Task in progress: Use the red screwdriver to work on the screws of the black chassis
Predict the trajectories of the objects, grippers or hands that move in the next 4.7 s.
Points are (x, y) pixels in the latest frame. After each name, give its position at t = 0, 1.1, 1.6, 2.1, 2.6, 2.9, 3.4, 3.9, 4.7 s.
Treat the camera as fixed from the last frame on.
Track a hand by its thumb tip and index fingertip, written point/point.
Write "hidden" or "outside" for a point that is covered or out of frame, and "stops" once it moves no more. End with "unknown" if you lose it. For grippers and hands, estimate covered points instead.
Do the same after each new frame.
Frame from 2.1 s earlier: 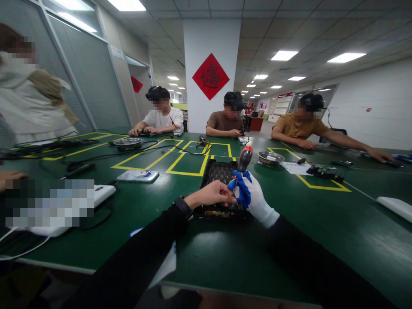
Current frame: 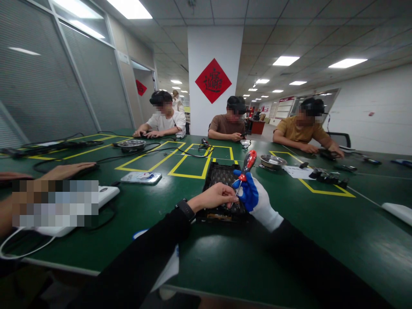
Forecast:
red and black screwdriver: (245, 173) (246, 173) (246, 173) (247, 173) (246, 172) (250, 175) (247, 173) (247, 173) (246, 187)
left hand: (239, 201)/(233, 205) (239, 207)/(229, 208) (239, 207)/(231, 207) (239, 207)/(232, 207) (239, 207)/(231, 206) (239, 206)/(236, 205) (239, 207)/(236, 206) (238, 206)/(235, 206) (223, 166)/(231, 174)
right hand: (248, 175)/(240, 174) (242, 178)/(239, 174) (243, 178)/(242, 180) (243, 177)/(240, 179) (243, 179)/(239, 178) (242, 181)/(241, 179) (245, 176)/(241, 179) (249, 175)/(240, 175) (243, 183)/(251, 170)

